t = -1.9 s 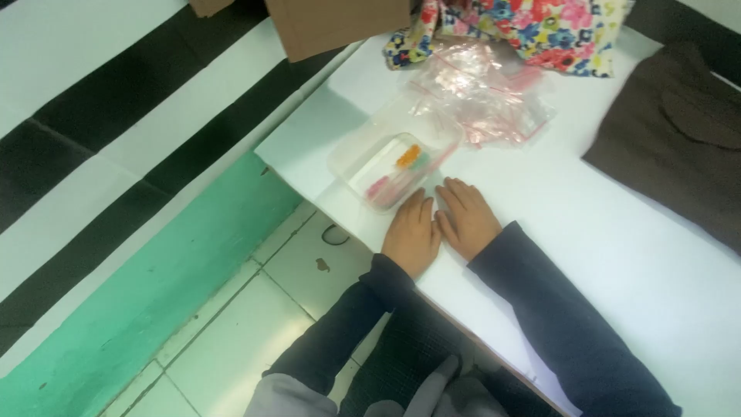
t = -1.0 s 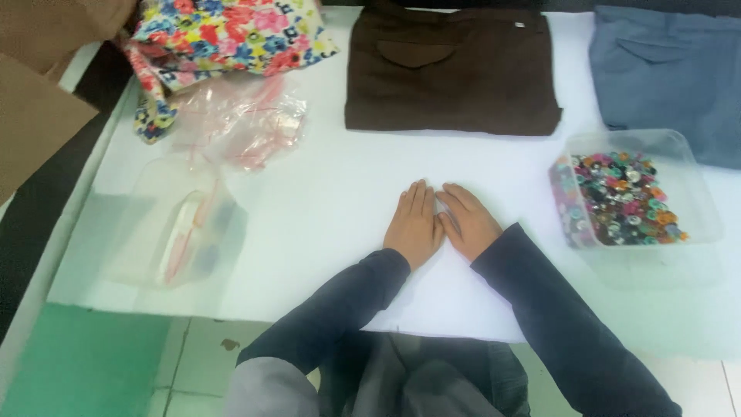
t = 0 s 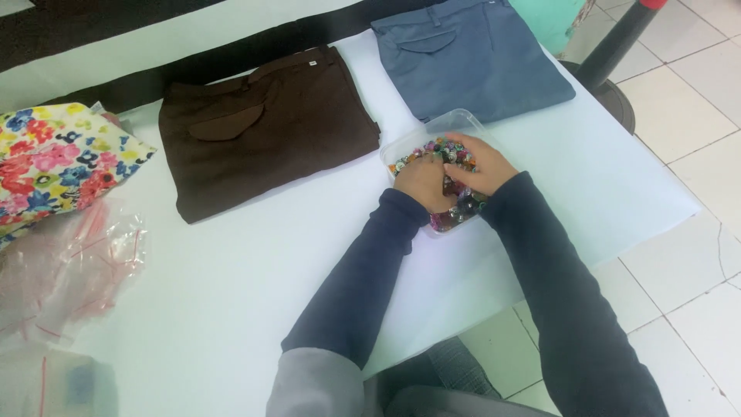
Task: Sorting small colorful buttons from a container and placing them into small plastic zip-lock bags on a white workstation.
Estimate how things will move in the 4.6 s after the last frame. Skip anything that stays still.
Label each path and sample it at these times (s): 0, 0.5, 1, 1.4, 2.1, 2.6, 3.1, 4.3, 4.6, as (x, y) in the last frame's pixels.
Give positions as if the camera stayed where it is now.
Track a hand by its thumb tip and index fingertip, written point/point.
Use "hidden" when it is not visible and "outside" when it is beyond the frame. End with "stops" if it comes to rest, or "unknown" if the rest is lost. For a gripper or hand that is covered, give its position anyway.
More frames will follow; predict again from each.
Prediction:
small pink button: hidden hidden hidden hidden hidden hidden hidden (334, 206) (312, 223)
left hand: (453, 198)/(441, 169) (449, 198)/(430, 157) (431, 187)/(424, 171) (428, 186)/(422, 175) (426, 177)/(427, 165) (436, 174)/(433, 160) (447, 188)/(438, 179) (328, 205)/(330, 200) (307, 224)/(307, 220)
right hand: (442, 167)/(447, 135) (440, 191)/(433, 146) (443, 176)/(441, 160) (450, 169)/(443, 162) (456, 152)/(451, 142) (460, 157)/(451, 149) (452, 150)/(445, 144) (337, 208)/(330, 205) (315, 230)/(311, 225)

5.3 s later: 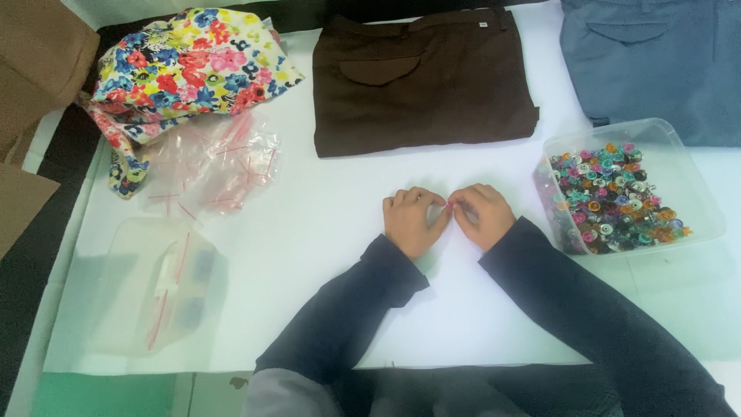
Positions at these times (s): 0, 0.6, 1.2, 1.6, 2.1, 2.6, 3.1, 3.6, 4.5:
small pink button: hidden hidden hidden hidden hidden hidden (617, 170) (538, 182) (430, 198)
left hand: (447, 211)/(441, 208) (440, 213)/(440, 200) (512, 212)/(522, 184) (583, 211)/(588, 169) (565, 192)/(564, 185) (587, 189)/(588, 183) (611, 178)/(616, 164) (591, 169)/(584, 160) (428, 202)/(427, 197)
right hand: (454, 205)/(453, 204) (452, 209)/(449, 193) (540, 194)/(551, 164) (582, 204)/(591, 167) (597, 191)/(589, 167) (610, 171)/(600, 161) (617, 172)/(608, 150) (571, 176)/(589, 132) (452, 214)/(454, 195)

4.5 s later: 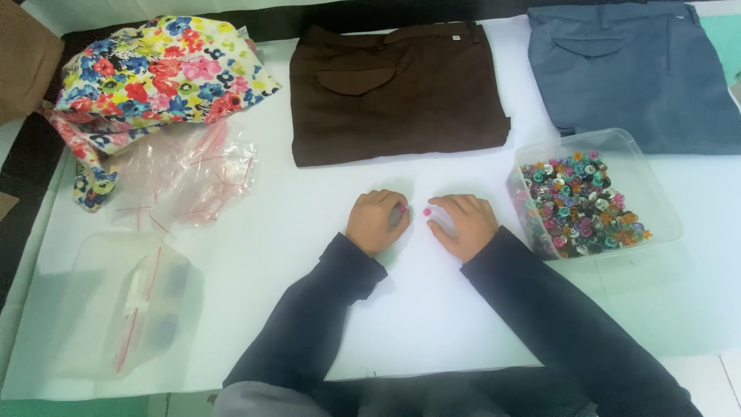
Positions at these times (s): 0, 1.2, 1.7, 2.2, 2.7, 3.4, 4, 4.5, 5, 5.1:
small pink button: (427, 212) (439, 210) stops
left hand: (406, 213)/(404, 207) (413, 214)/(408, 200) (440, 206)/(438, 184) (563, 230)/(558, 213) (545, 206)/(547, 186) (555, 193)/(555, 183) (570, 194)/(579, 169) (565, 194)/(581, 167) stops
right hand: (429, 224)/(431, 204) (434, 214)/(430, 204) (458, 214)/(454, 200) (565, 233)/(574, 185) (550, 231)/(556, 180) (581, 204)/(583, 176) (588, 187)/(593, 166) (593, 188)/(592, 174) (594, 188)/(599, 176) (594, 189)/(595, 180)

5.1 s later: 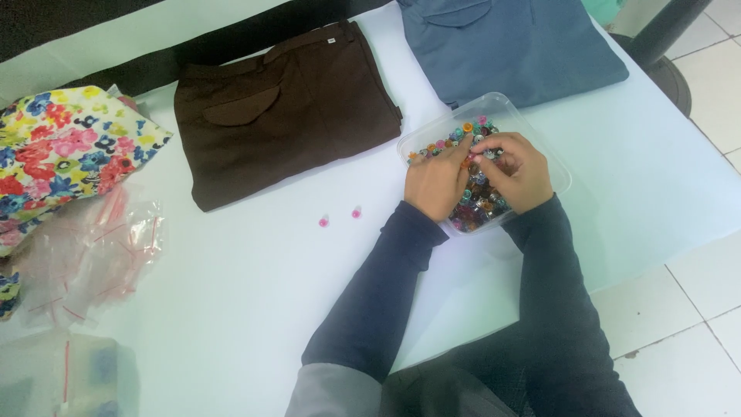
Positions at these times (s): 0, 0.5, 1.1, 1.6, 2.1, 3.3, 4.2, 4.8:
small pink button: (472, 156) (468, 143) (321, 210) (305, 224) (291, 236) (294, 224) stops
left hand: (461, 169)/(469, 138) (468, 157)/(473, 139) (326, 217)/(324, 210) (303, 225)/(304, 221) (298, 247)/(300, 230) (297, 228)/(295, 218) (297, 230)/(289, 214) (420, 198)/(416, 187)
right hand: (478, 156)/(476, 148) (468, 147)/(471, 140) (333, 215)/(327, 205) (324, 224)/(325, 216) (336, 217)/(331, 200) (322, 221)/(323, 211) (330, 217)/(326, 190) (424, 184)/(420, 166)

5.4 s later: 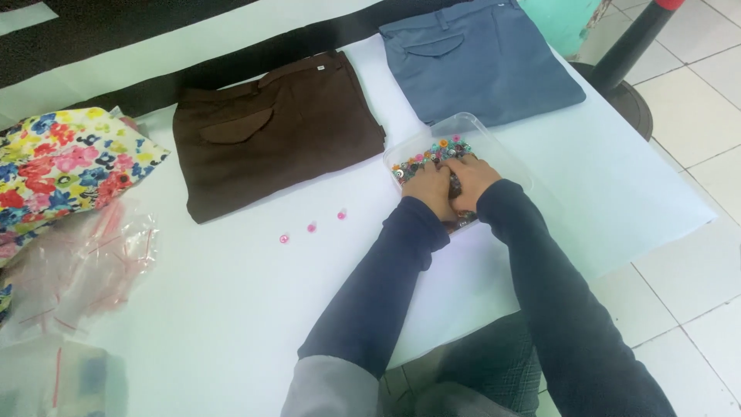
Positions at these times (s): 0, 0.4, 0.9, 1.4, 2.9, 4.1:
left hand: (456, 219)/(445, 176) (450, 208)/(443, 173) (435, 172)/(431, 158) (431, 175)/(430, 133) (420, 173)/(422, 164) (260, 250)/(257, 244)
right hand: (452, 203)/(444, 166) (452, 190)/(444, 165) (456, 167)/(451, 157) (462, 168)/(451, 153) (425, 164)/(428, 157) (314, 227)/(313, 219)

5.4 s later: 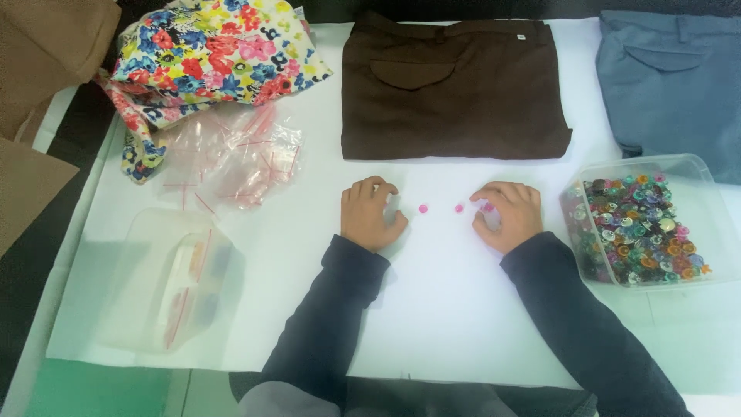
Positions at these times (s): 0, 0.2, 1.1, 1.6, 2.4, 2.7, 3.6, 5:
left hand: (399, 215)/(395, 198) (428, 221)/(418, 205) (402, 202)/(392, 189) (451, 259)/(443, 239) (639, 254)/(646, 188) (628, 243)/(632, 189) (660, 197)/(663, 183) (625, 222)/(631, 197)
right hand: (478, 215)/(473, 201) (461, 217)/(463, 204) (492, 194)/(488, 189) (499, 243)/(499, 234) (628, 245)/(641, 197) (621, 250)/(637, 198) (673, 216)/(674, 196) (644, 223)/(644, 198)

